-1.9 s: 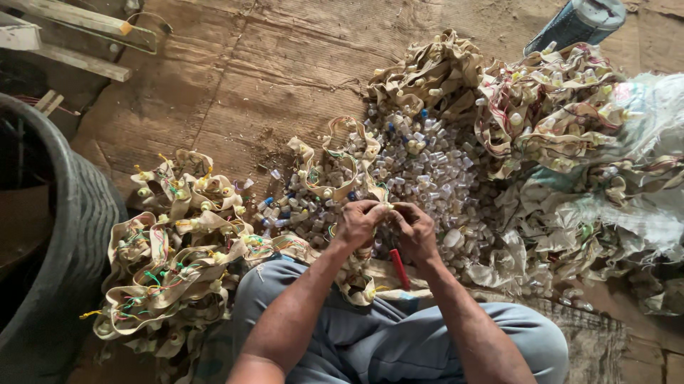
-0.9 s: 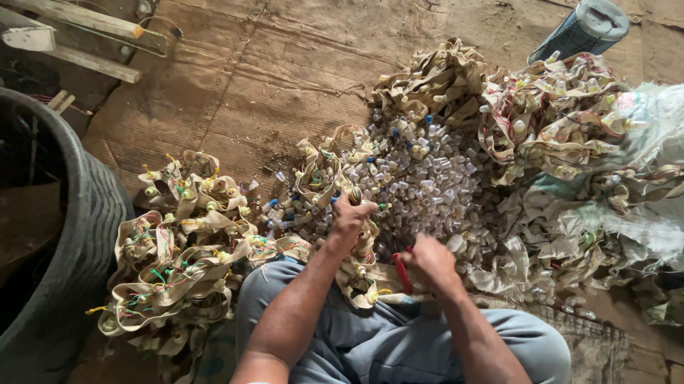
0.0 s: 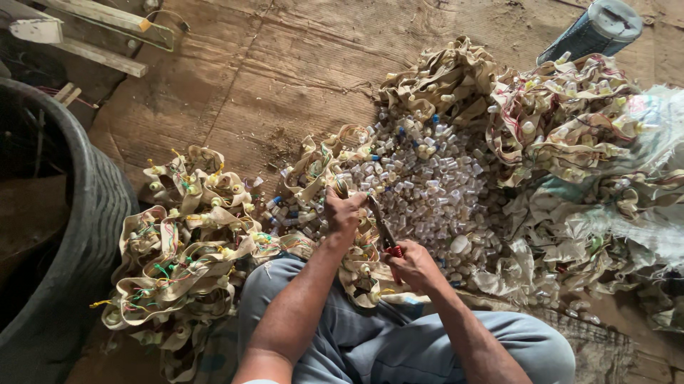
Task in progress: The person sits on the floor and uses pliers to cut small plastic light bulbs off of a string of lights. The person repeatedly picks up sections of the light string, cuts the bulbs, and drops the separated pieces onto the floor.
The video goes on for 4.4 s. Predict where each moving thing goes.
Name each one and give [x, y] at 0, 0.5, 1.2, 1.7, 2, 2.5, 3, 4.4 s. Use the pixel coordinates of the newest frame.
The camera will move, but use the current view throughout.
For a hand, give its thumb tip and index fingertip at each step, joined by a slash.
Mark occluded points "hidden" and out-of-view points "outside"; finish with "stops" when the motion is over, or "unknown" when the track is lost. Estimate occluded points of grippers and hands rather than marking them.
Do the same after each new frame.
red-handled pliers: [388, 239] [387, 239] [387, 233] [397, 233] [398, 232] [404, 260] [404, 260] [398, 258]
beige fabric light string: [343, 195] [343, 195] [343, 193] [347, 194] [354, 196] [394, 208] [392, 208] [370, 202]
left hand: [364, 191]/[346, 186] [366, 198]/[350, 196] [366, 196]/[353, 190] [363, 196]/[346, 186] [374, 206]/[367, 198] [388, 231]/[397, 224] [398, 208]/[402, 215] [378, 208]/[378, 204]
right hand: [384, 254]/[388, 258] [383, 254]/[384, 259] [378, 248]/[376, 250] [386, 239]/[389, 247] [391, 238]/[390, 239] [402, 215]/[399, 208] [408, 214]/[403, 205] [400, 253]/[419, 239]

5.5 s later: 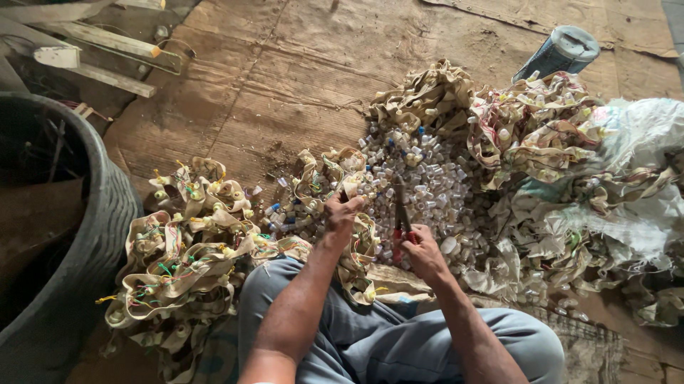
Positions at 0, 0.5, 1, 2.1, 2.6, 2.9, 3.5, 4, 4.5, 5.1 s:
red-handled pliers: [402, 224] [386, 237] [386, 236] [394, 233] [400, 251] [400, 255] [400, 255] [400, 255] [398, 257] [404, 224]
beige fabric light string: [351, 196] [349, 195] [353, 193] [356, 195] [379, 205] [391, 214] [382, 211] [371, 206] [368, 199] [359, 195]
left hand: [360, 197]/[358, 192] [357, 194]/[356, 189] [361, 198]/[359, 192] [355, 195]/[360, 200] [387, 212]/[391, 222] [396, 236]/[394, 239] [388, 212]/[389, 206] [375, 203]/[375, 194] [370, 200]/[368, 190] [364, 197]/[361, 186]
right hand: [396, 241]/[394, 241] [381, 253]/[385, 254] [378, 250]/[385, 252] [387, 237]/[388, 246] [399, 228]/[403, 222] [409, 211]/[403, 210] [399, 216]/[393, 216] [405, 223]/[401, 223] [393, 257]/[419, 242] [402, 242]/[395, 247]

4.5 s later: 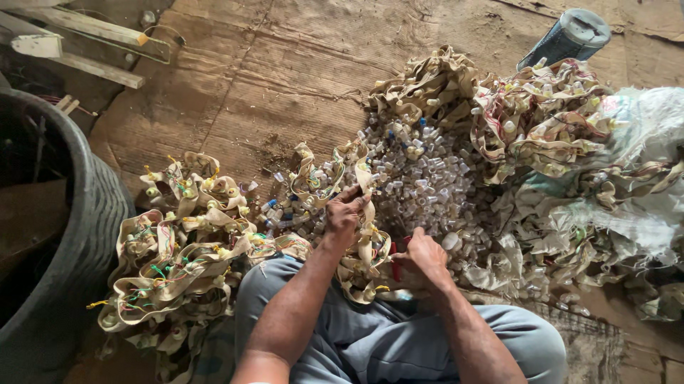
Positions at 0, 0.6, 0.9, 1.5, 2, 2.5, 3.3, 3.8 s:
red-handled pliers: [397, 254] [403, 222] [383, 237] [385, 234] [390, 230] [401, 245] [401, 258] [398, 243]
beige fabric light string: [366, 196] [356, 192] [357, 192] [362, 194] [357, 197] [379, 205] [378, 212] [369, 208]
left hand: [367, 197]/[365, 187] [361, 194]/[358, 183] [362, 193]/[358, 181] [368, 197]/[365, 185] [353, 198]/[358, 185] [373, 212]/[380, 200] [380, 213]/[381, 210] [367, 201]/[366, 195]
right hand: [392, 254]/[418, 238] [400, 240]/[393, 245] [377, 251]/[380, 264] [376, 247]/[390, 248] [386, 238]/[389, 250] [401, 233]/[409, 230] [393, 216]/[389, 210] [402, 250]/[414, 239]

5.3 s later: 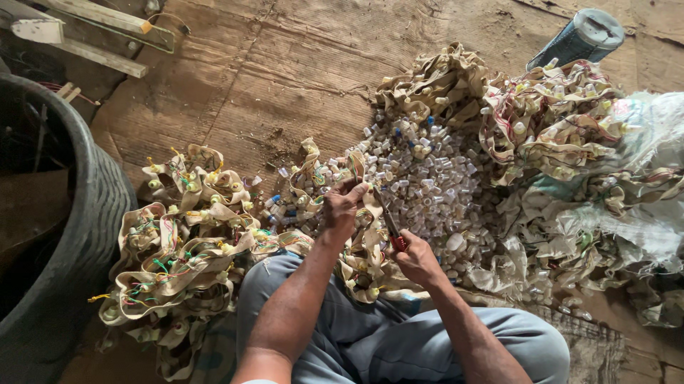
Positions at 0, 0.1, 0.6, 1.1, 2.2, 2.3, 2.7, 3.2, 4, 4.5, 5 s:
red-handled pliers: [391, 228] [391, 228] [393, 226] [401, 225] [407, 252] [407, 252] [406, 244] [404, 220] [389, 235] [389, 231] [405, 227]
beige fabric light string: [361, 192] [362, 192] [365, 193] [357, 191] [384, 210] [384, 205] [372, 196] [361, 193] [364, 192] [365, 191] [355, 193]
left hand: [365, 186]/[362, 181] [367, 187]/[363, 181] [367, 187]/[364, 183] [357, 192]/[358, 181] [389, 207]/[393, 198] [387, 206]/[391, 195] [375, 190]/[375, 180] [362, 183]/[359, 175] [370, 192]/[364, 185] [369, 192]/[363, 184] [350, 192]/[355, 178]
right hand: [388, 250]/[397, 248] [387, 250]/[398, 248] [387, 244]/[386, 247] [396, 239]/[400, 243] [406, 209]/[402, 209] [415, 211]/[413, 202] [401, 251]/[419, 240] [404, 242]/[399, 242] [388, 256]/[390, 251] [383, 248]/[379, 250] [397, 233]/[399, 242]

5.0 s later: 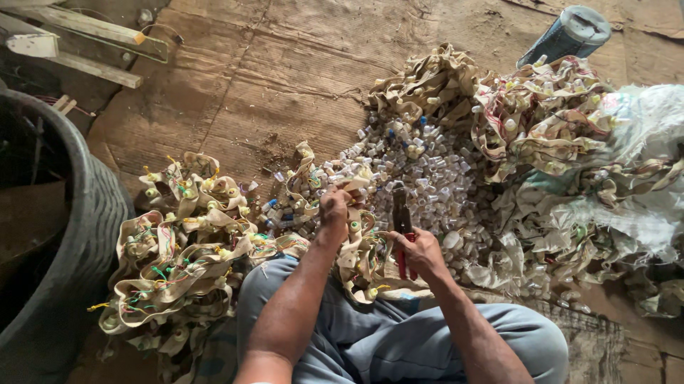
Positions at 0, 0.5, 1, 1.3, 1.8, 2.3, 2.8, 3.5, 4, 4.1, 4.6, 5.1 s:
red-handled pliers: [402, 228] [401, 254] [401, 254] [401, 254] [391, 263] [397, 251] [433, 230] [388, 235] [382, 226] [385, 227] [389, 230] [403, 258]
beige fabric light string: [352, 196] [376, 205] [377, 213] [371, 215] [359, 223] [351, 221] [352, 219] [355, 197] [352, 188] [352, 186] [346, 187] [369, 195]
left hand: [347, 195]/[352, 182] [370, 213]/[381, 207] [383, 213]/[384, 208] [377, 213]/[376, 206] [364, 212]/[364, 211] [348, 209]/[352, 210] [352, 204]/[350, 201] [362, 190]/[358, 188] [365, 191]/[360, 188] [365, 190]/[360, 188] [352, 188]/[352, 184] [369, 213]/[363, 222]
right hand: [394, 235]/[397, 243] [404, 217]/[415, 207] [396, 216]/[391, 211] [392, 211]/[384, 219] [387, 257]/[408, 244] [390, 270]/[389, 262] [418, 235]/[414, 231] [384, 255]/[382, 252] [381, 249]/[386, 245] [379, 245]/[386, 243] [383, 236]/[387, 246] [395, 245]/[400, 235]

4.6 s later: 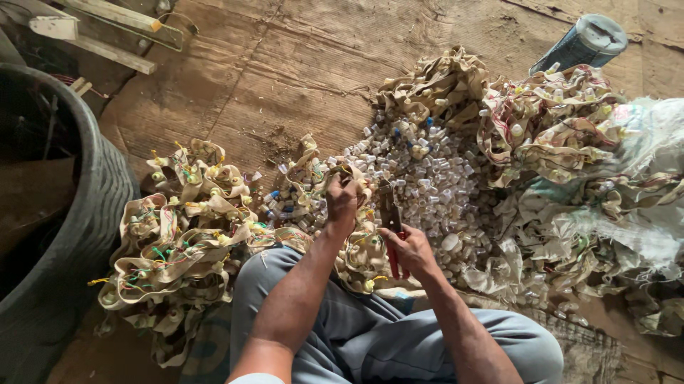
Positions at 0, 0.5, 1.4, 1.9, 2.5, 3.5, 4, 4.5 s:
red-handled pliers: [392, 226] [404, 255] [407, 255] [407, 255] [405, 235] [394, 234] stops
beige fabric light string: [352, 181] [374, 192] [381, 208] [374, 204] [363, 193] [358, 190] [357, 191] [360, 195]
left hand: [358, 182]/[358, 179] [373, 210]/[367, 218] [392, 214]/[393, 214] [387, 204]/[383, 207] [379, 192]/[367, 199] [361, 201]/[369, 194] [365, 206]/[366, 202] [356, 200]/[366, 197]
right hand: [386, 232]/[389, 242] [397, 242]/[403, 233] [400, 215]/[397, 209] [419, 206]/[415, 196] [404, 249]/[406, 251] [391, 255]/[387, 251] [393, 252]/[391, 252] [389, 248]/[389, 248]

